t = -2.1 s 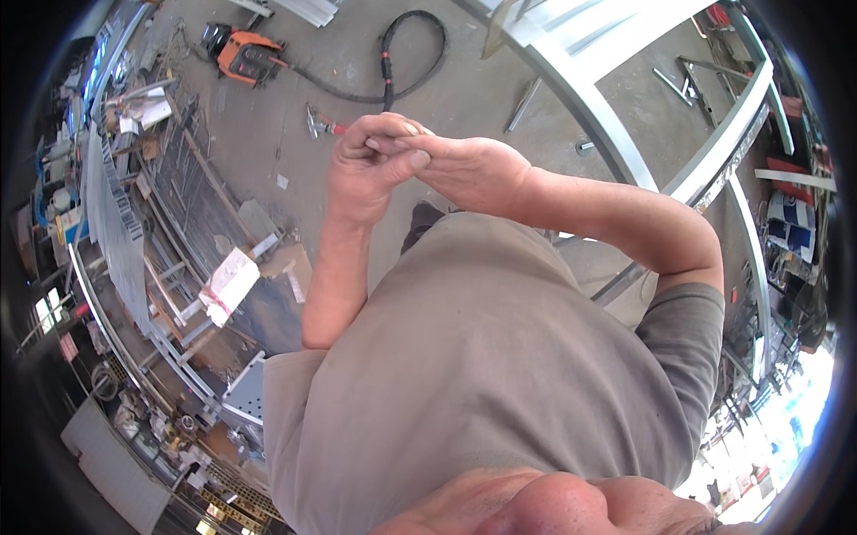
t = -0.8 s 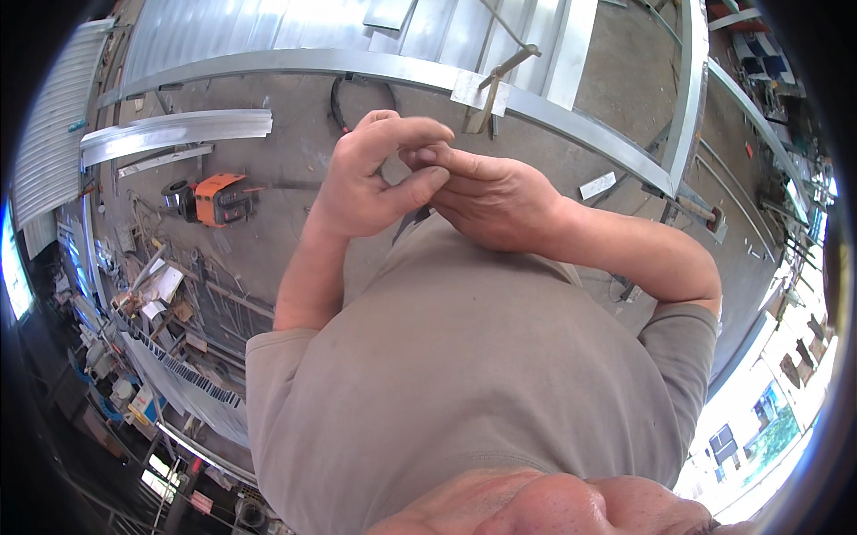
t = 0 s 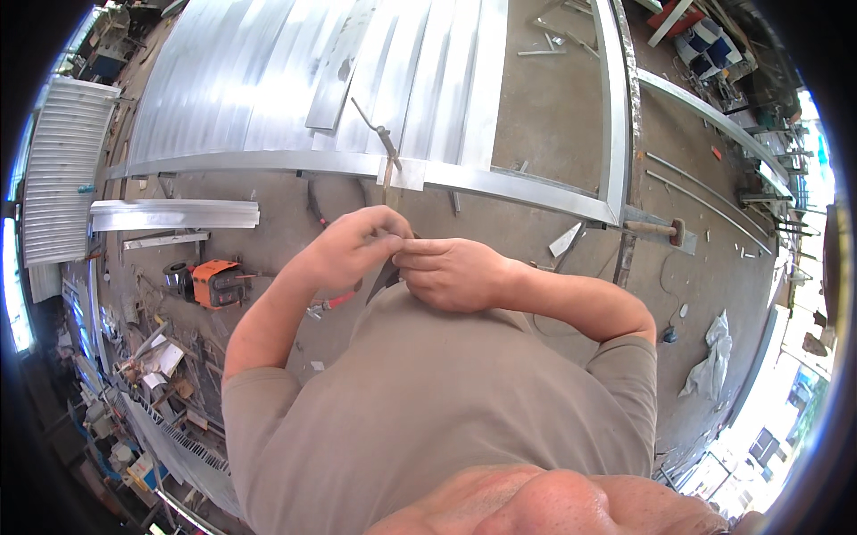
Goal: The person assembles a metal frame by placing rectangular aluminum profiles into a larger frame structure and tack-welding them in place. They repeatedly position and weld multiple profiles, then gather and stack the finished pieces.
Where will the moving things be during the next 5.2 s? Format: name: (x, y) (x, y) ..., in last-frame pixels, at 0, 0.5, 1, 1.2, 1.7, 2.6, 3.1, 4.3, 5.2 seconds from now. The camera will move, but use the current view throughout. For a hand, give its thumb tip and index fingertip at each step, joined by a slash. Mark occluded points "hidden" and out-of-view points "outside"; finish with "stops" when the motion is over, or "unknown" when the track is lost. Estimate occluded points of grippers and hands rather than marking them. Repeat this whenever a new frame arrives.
bundle of three aluminum profiles: (174, 214) (174, 214) (174, 214) (174, 214) (174, 214) (174, 214) (151, 203) (164, 237) (224, 325)
left hand: (394, 239)/(395, 238) (373, 219)/(391, 217) (290, 222)/(298, 233) (266, 239)/(274, 237) (192, 257)/(198, 250) (156, 292)/(163, 291) (143, 286)/(151, 285) (119, 259)/(113, 239) (196, 413)/(202, 396)
right hand: (429, 284)/(423, 275) (375, 251)/(375, 249) (281, 228)/(280, 227) (265, 224)/(261, 213) (197, 218)/(186, 195) (99, 210)/(92, 204) (101, 215)/(100, 213) (89, 271)/(88, 236) (179, 421)/(192, 427)

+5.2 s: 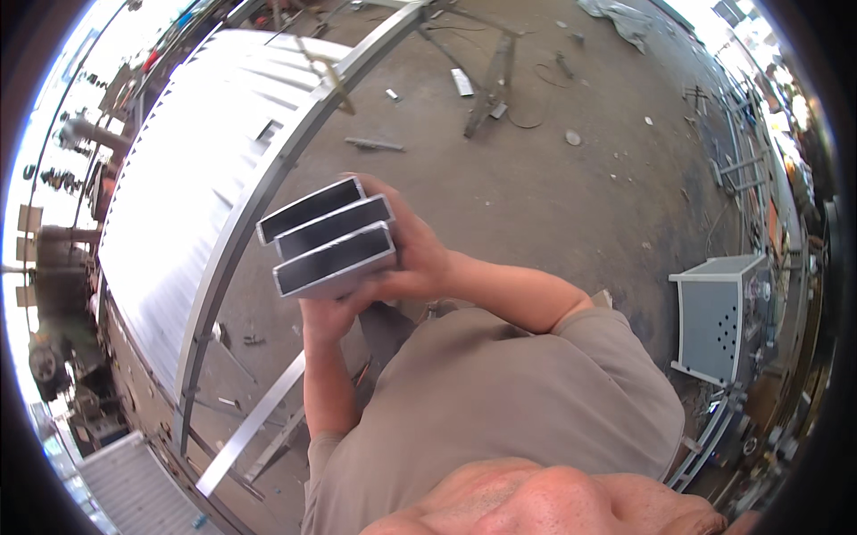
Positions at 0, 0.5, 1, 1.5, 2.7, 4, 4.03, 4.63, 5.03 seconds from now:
bundle of three aluminum profiles: (328, 241) (554, 139) (522, 21) (479, 32) outside stops
left hand: (374, 285)/(359, 252) (553, 118)/(529, 55) (512, 12)/outside (496, 73)/(481, 84) (527, 30)/(516, 37) outside outside outside (336, 7)/(339, 15)
right hand: (356, 299)/(349, 179) (521, 139)/(528, 104) (514, 9)/(523, 6) (487, 2)/(494, 7) (539, 18)/(533, 21) outside outside outside (241, 15)/(238, 24)

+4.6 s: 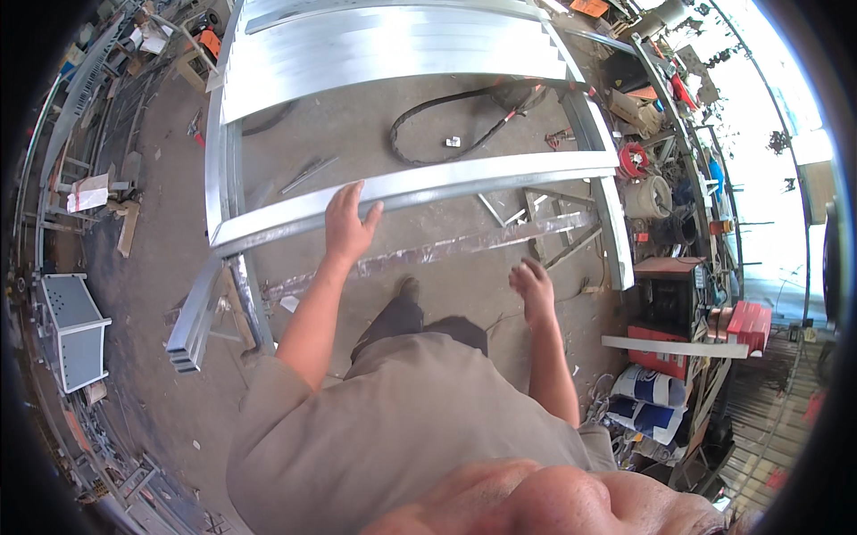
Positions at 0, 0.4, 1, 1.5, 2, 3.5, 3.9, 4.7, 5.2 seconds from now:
single flat aluminum profile: (388, 7) (388, 7) (392, 8) outside (410, 75) (425, 125) (417, 114) (434, 111) (414, 51)
left hand: (378, 210)/(360, 187) (372, 176)/(356, 172) (369, 189)/(356, 182) (372, 185)/(358, 180) (388, 113)/(368, 72) (347, 131)/(354, 97) (354, 112)/(350, 100) (378, 98)/(363, 92) outside
right hand: (522, 265)/(521, 259) (488, 50)/(483, 48) (463, 1)/(456, 11) outside (533, 69)/(523, 68) (491, 105)/(491, 108) (495, 91)/(491, 102) (497, 92)/(500, 97) (466, 11)/(456, 17)

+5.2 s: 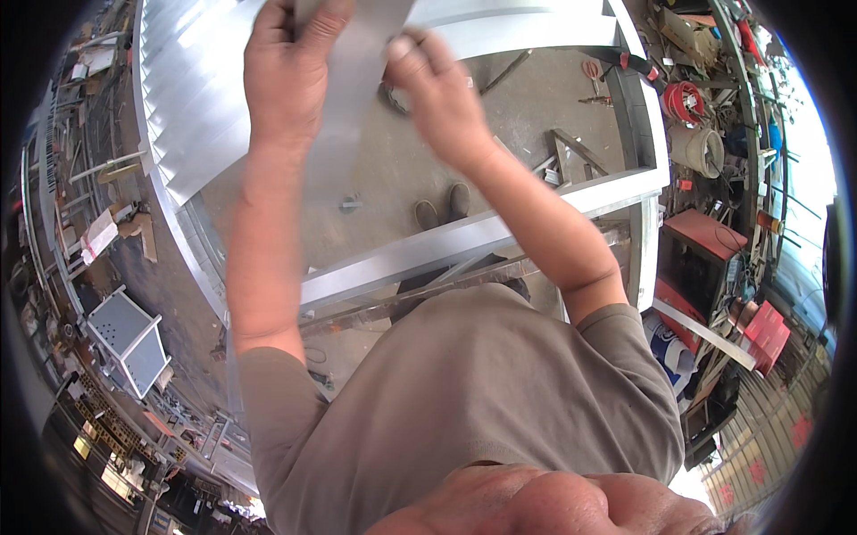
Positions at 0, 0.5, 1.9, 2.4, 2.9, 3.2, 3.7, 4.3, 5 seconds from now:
single flat aluminum profile: (351, 74) (415, 147) (396, 21) (425, 75) (447, 70) (453, 76) (462, 79) stops
red-handled welding gun with black cable: (649, 71) (649, 71) (726, 134) (804, 361) (778, 315) (774, 259) (775, 185) (736, 127) (720, 43)
left hand: (328, 11)/(314, 5) (379, 181)/(349, 130) (329, 85)/(297, 56) (382, 98)/(353, 66) (418, 93)/(391, 67) (427, 91)/(403, 68) (438, 91)/(415, 62) (423, 111)/(432, 60) (422, 112)/(432, 64)
right hand: (400, 42)/(391, 33) (440, 157)/(453, 123) (723, 139)/(712, 126) (805, 369)/(812, 334) (776, 324)/(773, 290) (767, 267)/(761, 243) (767, 217)/(766, 187) (749, 174)/(740, 139) (771, 66)/(755, 56)

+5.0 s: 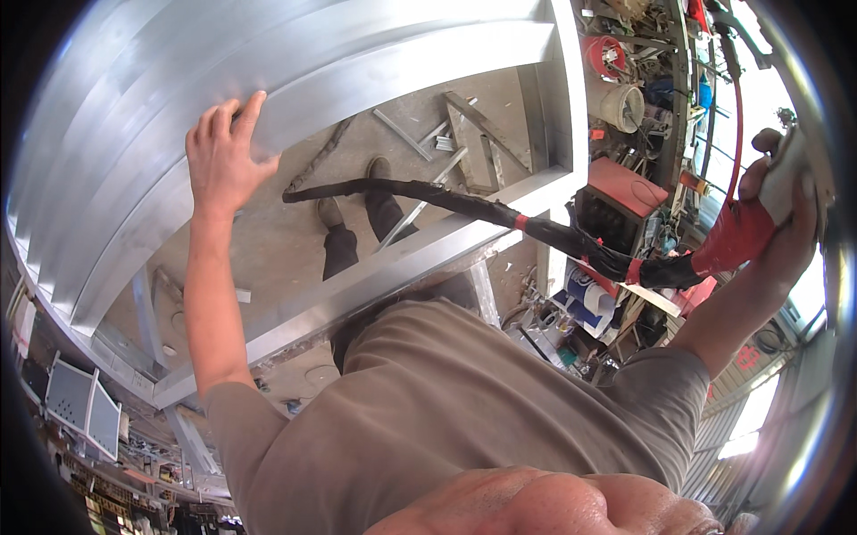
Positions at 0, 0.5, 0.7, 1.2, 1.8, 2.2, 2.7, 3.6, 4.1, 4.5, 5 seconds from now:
red-handled welding gun with black cable: (777, 187) (650, 19) (625, 13) (623, 13) (620, 14) (632, 19) (634, 19) (621, 15) (621, 15) (621, 14) (611, 11)
right hand: (799, 167)/(774, 125) (639, 35)/(639, 39) (612, 34)/(623, 45) (611, 39)/(620, 48) (606, 37)/(623, 43) (619, 44)/(634, 54) (620, 41)/(639, 54) (608, 35)/(628, 49) (611, 40)/(619, 43) (610, 40)/(624, 44) (601, 39)/(610, 35)

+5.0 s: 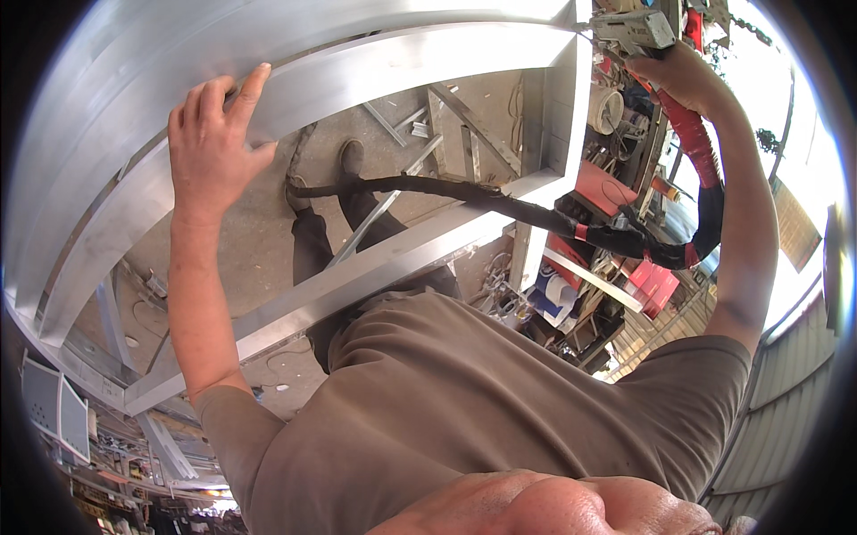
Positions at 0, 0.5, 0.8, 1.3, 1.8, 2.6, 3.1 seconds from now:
red-handled welding gun with black cable: (641, 37) (635, 33) (630, 30) (627, 24) (631, 25) (717, 82) (737, 173)
right hand: (627, 63)/(633, 58) (626, 59)/(633, 58) (623, 58)/(632, 63) (622, 53)/(631, 55) (626, 56)/(641, 63) (694, 101)/(699, 103) (726, 183)/(718, 178)

